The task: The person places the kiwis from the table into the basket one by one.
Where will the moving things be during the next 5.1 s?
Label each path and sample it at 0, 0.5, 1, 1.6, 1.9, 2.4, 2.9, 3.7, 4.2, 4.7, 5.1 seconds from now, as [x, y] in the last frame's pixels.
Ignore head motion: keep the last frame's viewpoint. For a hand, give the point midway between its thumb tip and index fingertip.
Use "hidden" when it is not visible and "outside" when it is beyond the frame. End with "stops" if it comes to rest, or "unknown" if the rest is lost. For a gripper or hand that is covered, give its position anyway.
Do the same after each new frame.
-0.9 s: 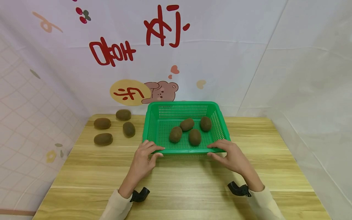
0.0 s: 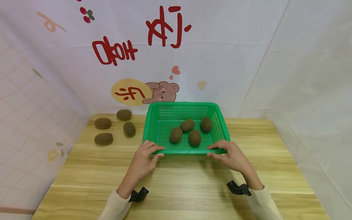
brown kiwi: [104, 139] [104, 139] [104, 139] [104, 139] [104, 139] [104, 139] [104, 139] [104, 136] [105, 137] [109, 134] [113, 130]
left hand: [165, 154] [160, 145] [150, 138] [122, 127] [113, 126] [106, 128] [104, 131] [107, 135] [108, 135] [112, 132] [116, 129]

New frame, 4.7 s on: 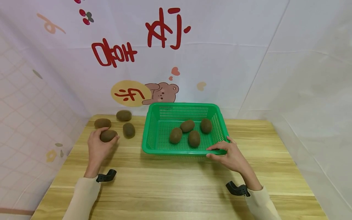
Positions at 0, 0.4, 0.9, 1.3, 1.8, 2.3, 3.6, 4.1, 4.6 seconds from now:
brown kiwi: [108, 136] [112, 132] [119, 130] [125, 129] [137, 129] [150, 129] [178, 145] stops
left hand: [112, 133] [116, 130] [124, 129] [131, 129] [143, 128] [157, 129] [143, 123] [134, 123] [130, 126]

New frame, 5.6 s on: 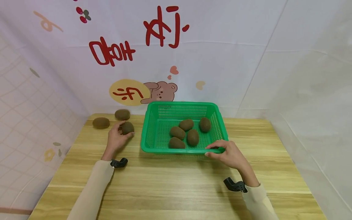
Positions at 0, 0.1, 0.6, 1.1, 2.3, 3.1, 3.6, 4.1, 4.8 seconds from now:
brown kiwi: [127, 128] [127, 129] [128, 128] [130, 125] [140, 121] [154, 123] [162, 127] stops
left hand: [128, 127] [128, 127] [128, 126] [131, 123] [141, 121] [156, 123] [157, 125] [149, 121] [131, 116]

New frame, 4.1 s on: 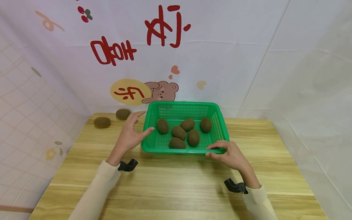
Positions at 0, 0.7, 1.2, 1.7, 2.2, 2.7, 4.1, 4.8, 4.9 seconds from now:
brown kiwi: [102, 122] [102, 122] [102, 122] [102, 122] [102, 122] [101, 122] [104, 123] [112, 118] [113, 118]
left hand: [150, 121] [132, 115] [122, 114] [111, 113] [103, 115] [100, 118] [102, 120] [110, 117] [111, 116]

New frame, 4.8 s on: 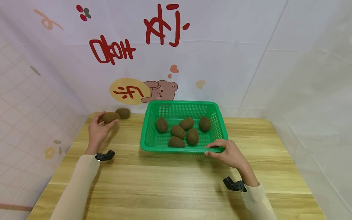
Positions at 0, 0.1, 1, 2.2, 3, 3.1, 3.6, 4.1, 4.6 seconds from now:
brown kiwi: [111, 117] [112, 117] [125, 113] [149, 117] [158, 126] [163, 141] stops
left hand: [109, 116] [111, 115] [126, 111] [149, 118] [158, 126] [157, 125] [150, 120] [140, 114] [131, 112]

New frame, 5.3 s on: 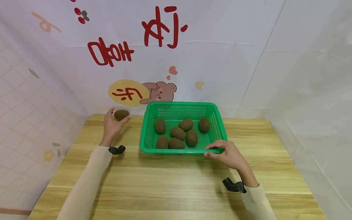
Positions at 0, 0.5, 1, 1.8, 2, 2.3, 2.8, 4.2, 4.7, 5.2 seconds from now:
brown kiwi: [122, 115] [122, 115] [122, 115] [122, 115] [122, 115] [124, 115] [126, 116] [142, 107] [149, 106] [155, 105]
left hand: [120, 112] [119, 113] [121, 113] [121, 114] [121, 113] [123, 113] [126, 114] [143, 106] [149, 105] [156, 104]

